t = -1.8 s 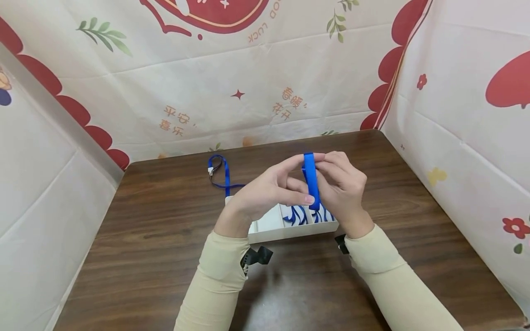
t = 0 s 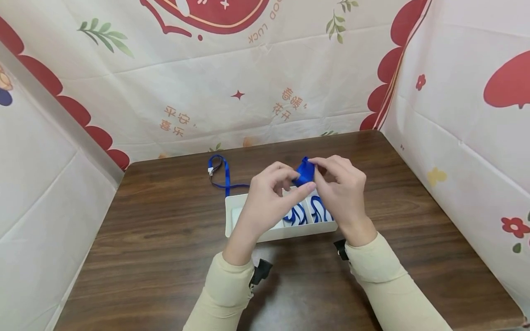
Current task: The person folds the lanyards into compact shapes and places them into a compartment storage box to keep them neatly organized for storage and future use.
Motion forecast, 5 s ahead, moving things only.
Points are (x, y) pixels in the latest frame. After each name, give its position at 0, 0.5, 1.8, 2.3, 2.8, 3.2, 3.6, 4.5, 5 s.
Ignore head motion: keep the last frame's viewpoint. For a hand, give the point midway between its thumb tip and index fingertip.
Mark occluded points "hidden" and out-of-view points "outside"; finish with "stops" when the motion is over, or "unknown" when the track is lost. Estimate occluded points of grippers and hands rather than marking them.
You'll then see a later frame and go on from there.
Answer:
blue lanyard with white clip: (305, 172) (291, 168) (285, 166) (288, 168) (294, 173) (297, 175) (294, 185) (296, 181) (292, 178)
left hand: (315, 184) (301, 158) (293, 155) (296, 165) (304, 173) (303, 172) (299, 183) (299, 181) (293, 178)
right hand: (317, 164) (302, 185) (301, 180) (301, 181) (305, 167) (306, 172) (304, 184) (304, 181) (299, 178)

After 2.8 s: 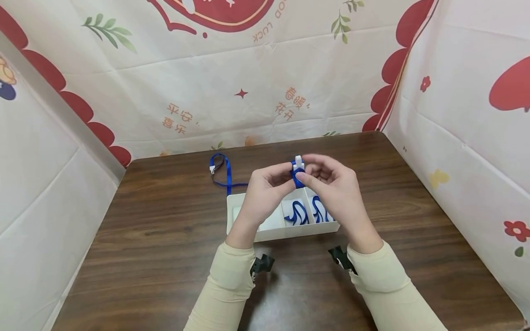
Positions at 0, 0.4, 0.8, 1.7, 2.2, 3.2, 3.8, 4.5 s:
blue lanyard with white clip: (298, 173) (301, 175) (297, 185) (300, 181) (295, 177) (268, 202) (266, 214) (267, 215)
left hand: (308, 173) (307, 172) (303, 183) (302, 181) (296, 178) (249, 213) stops
right hand: (309, 166) (309, 172) (307, 184) (307, 181) (302, 178) (278, 205) (276, 217) (277, 218)

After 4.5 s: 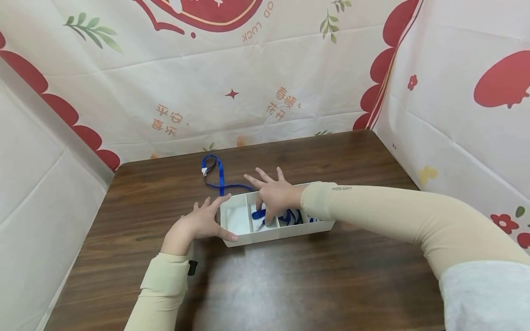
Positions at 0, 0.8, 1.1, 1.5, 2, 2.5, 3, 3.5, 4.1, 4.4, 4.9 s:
blue lanyard with white clip: (222, 181) (222, 181) (222, 181) (222, 180) (235, 178) (259, 168) (249, 169) (294, 160) (237, 171) (264, 173) (266, 178)
left hand: (242, 214) (222, 181) (211, 175) (211, 168) (212, 174) (218, 179) (227, 182) (241, 185) (239, 175) (240, 165) (236, 147)
right hand: (271, 218) (265, 186) (261, 182) (257, 189) (284, 172) (320, 161) (270, 170) (242, 179) (237, 170) (238, 167) (246, 158)

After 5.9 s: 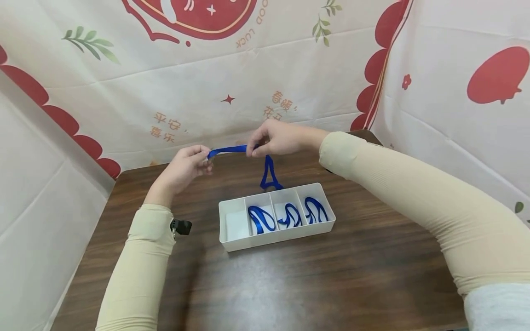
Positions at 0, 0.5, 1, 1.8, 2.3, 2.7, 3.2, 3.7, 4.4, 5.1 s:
blue lanyard with white clip: (267, 159) (253, 144) (248, 120) (275, 171) (277, 174) (276, 176) (278, 181) (278, 185) (277, 185) (279, 175)
left hand: (219, 155) (206, 146) (255, 174) (279, 162) (283, 159) (282, 164) (284, 169) (285, 171) (286, 173) (291, 182)
right hand: (258, 155) (264, 146) (252, 113) (272, 148) (276, 153) (276, 154) (275, 156) (273, 158) (273, 154) (278, 144)

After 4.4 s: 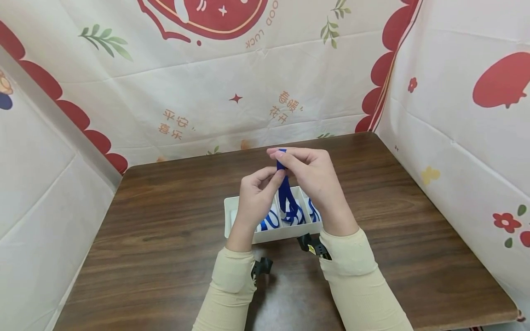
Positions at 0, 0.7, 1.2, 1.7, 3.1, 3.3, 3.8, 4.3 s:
blue lanyard with white clip: (284, 183) (287, 173) (287, 168) (288, 170) (287, 172) (283, 168) (267, 161) (272, 171)
left hand: (293, 171) (298, 181) (301, 177) (301, 175) (301, 177) (299, 173) (283, 164) (283, 166)
right hand: (281, 153) (287, 143) (288, 138) (287, 143) (293, 145) (304, 143) (289, 173) (288, 172)

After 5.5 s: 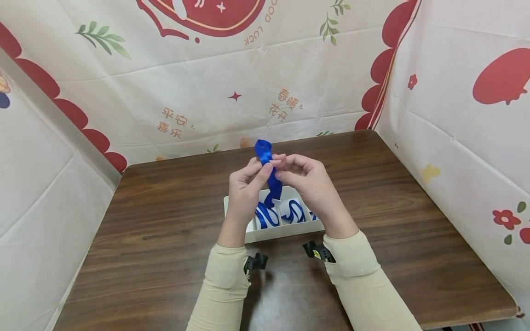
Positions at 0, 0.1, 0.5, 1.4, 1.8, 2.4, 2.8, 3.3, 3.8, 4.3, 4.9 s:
blue lanyard with white clip: (270, 171) (270, 171) (270, 168) (262, 164) (256, 161) (251, 158) (252, 155) (263, 157) (254, 156) (250, 155) (249, 155)
left hand: (283, 162) (284, 162) (283, 164) (275, 157) (265, 147) (256, 141) (255, 138) (269, 146) (259, 142) (251, 140) (255, 138)
right hand: (284, 169) (283, 170) (284, 172) (286, 180) (286, 199) (291, 198) (298, 192) (326, 172) (304, 186) (303, 188) (285, 193)

